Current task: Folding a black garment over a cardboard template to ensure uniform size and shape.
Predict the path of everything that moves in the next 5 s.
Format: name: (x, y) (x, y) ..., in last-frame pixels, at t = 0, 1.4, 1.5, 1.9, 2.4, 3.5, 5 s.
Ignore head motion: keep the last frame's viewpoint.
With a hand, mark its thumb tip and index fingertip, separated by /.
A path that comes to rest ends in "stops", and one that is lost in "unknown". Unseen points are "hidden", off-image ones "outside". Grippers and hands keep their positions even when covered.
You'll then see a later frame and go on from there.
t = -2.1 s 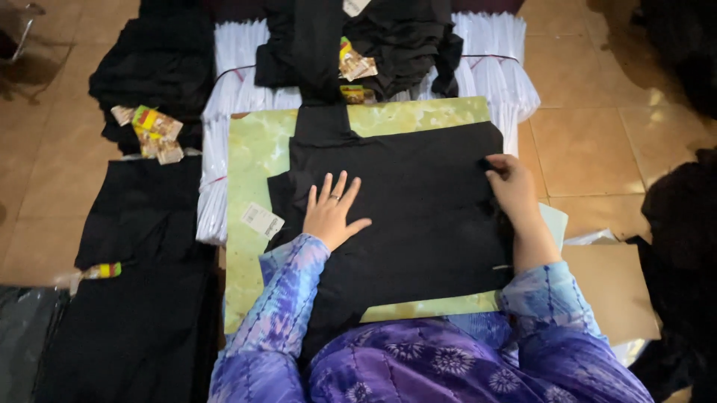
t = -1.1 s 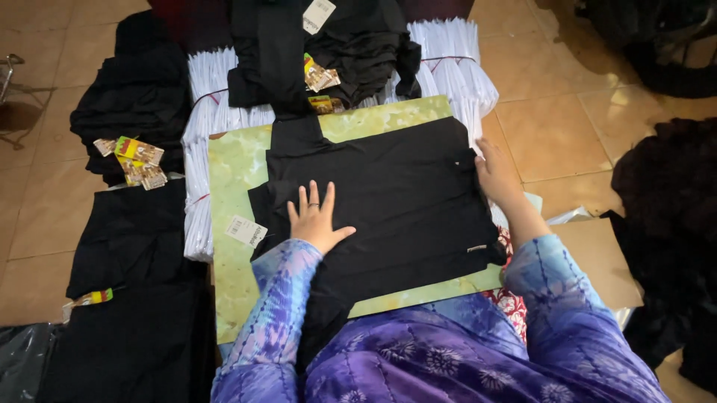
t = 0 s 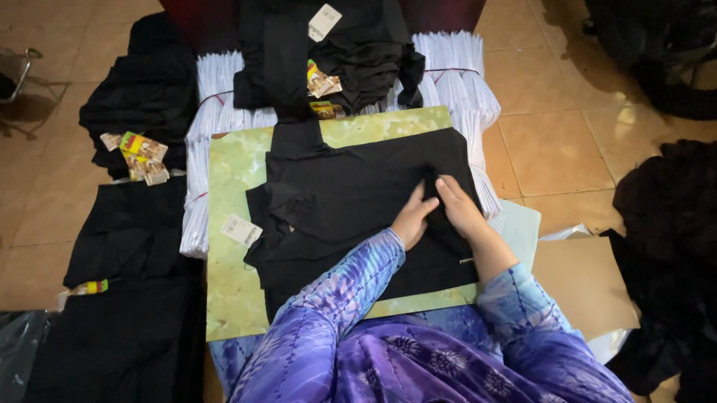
black garment with hang tag: (364, 218) (327, 232) (323, 229) (319, 229) (321, 226) stops
left hand: (435, 198)/(428, 180) (359, 224)/(347, 193) (352, 220)/(332, 189) (305, 221)/(311, 209) (282, 217)/(278, 210) (277, 230)/(273, 233) (270, 264)/(258, 249)
right hand: (442, 183)/(435, 177) (328, 327)/(325, 294) (338, 312)/(329, 293) (351, 241)/(352, 207) (352, 243)/(354, 208) (351, 243)/(352, 210) (368, 214)/(372, 200)

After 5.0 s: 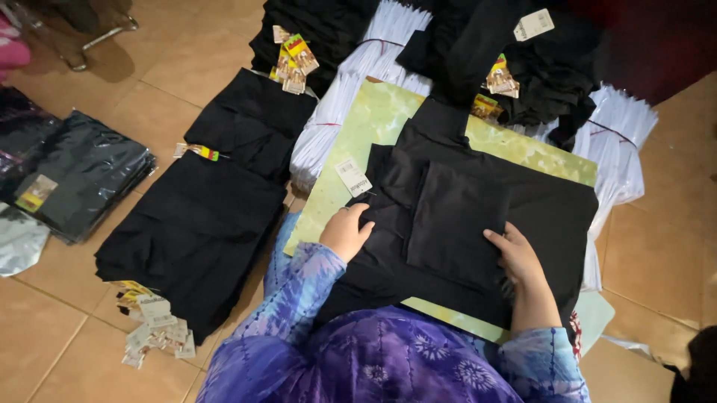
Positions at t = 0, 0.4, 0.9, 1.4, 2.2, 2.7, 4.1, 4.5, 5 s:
black garment with hang tag: (437, 216) (448, 210) (446, 227) (448, 232) (449, 220) (386, 179) (193, 213) (210, 219) (210, 219)
left hand: (372, 224)/(366, 205) (357, 209)/(353, 199) (383, 230)/(374, 212) (384, 224)/(386, 209) (362, 221)/(378, 230) (314, 193)/(324, 191) (187, 193)/(154, 179) (165, 194)/(136, 183) (311, 168)/(310, 161)
right hand: (485, 231)/(490, 219) (485, 245)/(491, 233) (483, 254)/(491, 238) (486, 256)/(491, 242) (496, 255)/(497, 244) (494, 234)/(466, 221) (486, 257)/(457, 245) (499, 249)/(486, 231) (538, 278)/(562, 259)

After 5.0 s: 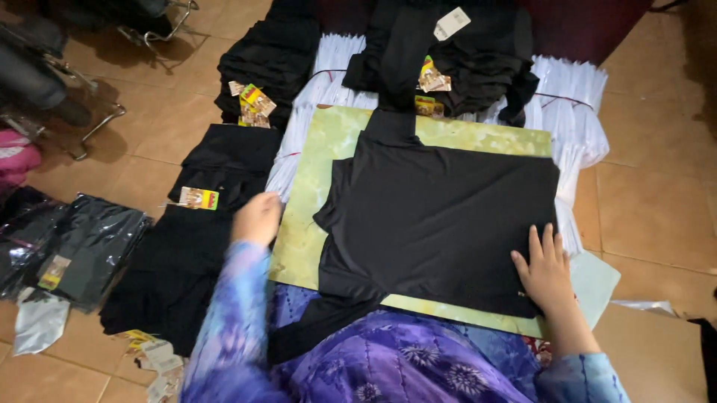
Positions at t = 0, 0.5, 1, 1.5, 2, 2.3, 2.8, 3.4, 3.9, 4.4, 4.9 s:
brown cardboard template: (646, 356) (646, 356) (646, 356) (646, 356) (646, 356) (653, 362) (662, 297) (680, 173) (390, 212) (398, 218) (410, 219)
left hand: (277, 203)/(277, 196) (360, 161)/(347, 166) (339, 149)/(327, 148) (377, 243)/(370, 209) (350, 236)/(343, 210) (348, 236)/(339, 209) (341, 237)/(326, 212) (334, 227)/(321, 227) (322, 221)/(316, 212) (318, 219)/(311, 203) (365, 250)/(382, 234)
right hand: (515, 254)/(534, 230) (522, 211)/(539, 187) (513, 176)/(536, 154) (507, 294)/(536, 264) (629, 351)/(672, 375) (619, 377)/outside outside (636, 227)/(655, 209) (407, 257)/(382, 245) (416, 265)/(397, 256) (410, 253)/(405, 234)

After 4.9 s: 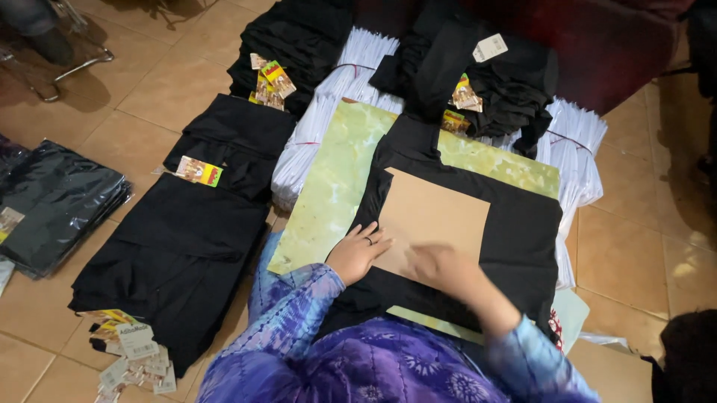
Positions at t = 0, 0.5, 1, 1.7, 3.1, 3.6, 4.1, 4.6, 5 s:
left hand: (374, 256)/(393, 242) (374, 248)/(380, 221) (378, 248)/(383, 233) (321, 313)/(308, 294) (379, 187)/(395, 179) (394, 259)/(406, 229) (406, 263)/(416, 228) (404, 262)/(413, 227) (402, 262)/(409, 228)
right hand: (421, 266)/(419, 246) (388, 181)/(393, 179) (396, 185)/(399, 182) (498, 305)/(510, 300) (573, 332)/(562, 322) (561, 339)/(548, 309) (576, 341)/(579, 325) (561, 317)/(556, 316) (559, 309)/(565, 321)

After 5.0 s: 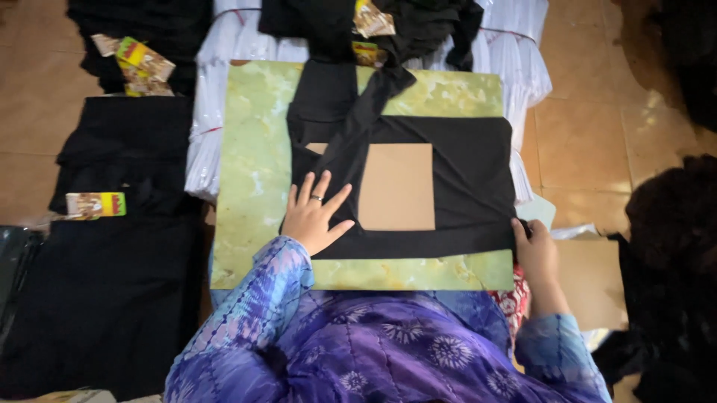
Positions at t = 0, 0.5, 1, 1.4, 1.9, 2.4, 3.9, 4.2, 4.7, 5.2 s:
black long-sleeved shirt: (403, 188) (395, 191) (382, 199) (392, 189) (410, 195) (411, 193) (422, 188) (416, 192) (417, 193) (419, 201)
left hand: (350, 224)/(349, 187) (319, 216)/(318, 170) (311, 204)/(305, 166) (306, 200)/(308, 196) (321, 221)/(327, 222) (397, 224)/(404, 184) (334, 88)/(324, 91) (294, 107)/(294, 118) (355, 109)/(329, 104) (332, 215)/(307, 220)
right hand: (516, 220)/(525, 228) (419, 130)/(415, 119) (436, 53)/(427, 44) (490, 98)/(480, 85) (500, 231)/(502, 216) (445, 230)/(450, 197) (430, 149)/(427, 147) (429, 154)/(427, 149) (424, 158)/(425, 151) (428, 162)/(424, 155)

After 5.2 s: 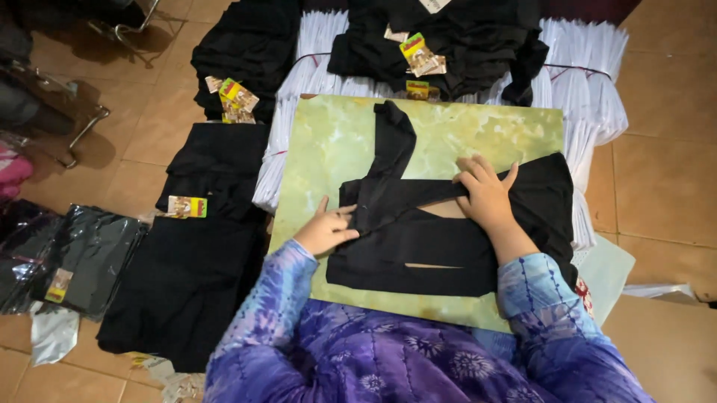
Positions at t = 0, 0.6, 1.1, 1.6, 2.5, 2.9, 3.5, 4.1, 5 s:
black long-sleeved shirt: (448, 229) (434, 237) (421, 237) (429, 240) (425, 248) (433, 245) (432, 249) (429, 246) (434, 245)
left hand: (360, 235)/(338, 238) (349, 232)/(338, 240) (339, 278)/(343, 233) (347, 259)/(343, 229) (330, 249)/(339, 243) (348, 247)/(336, 255) (345, 245)/(355, 232) (333, 241)/(333, 237) (376, 270)/(377, 231)
right hand: (462, 192)/(458, 185) (570, 213)/(567, 204) (510, 202)/(522, 182) (389, 147)/(400, 142) (507, 386)/(506, 383) (535, 250)/(540, 245) (548, 322)/(547, 319) (540, 221)/(542, 217) (525, 226)/(573, 220)

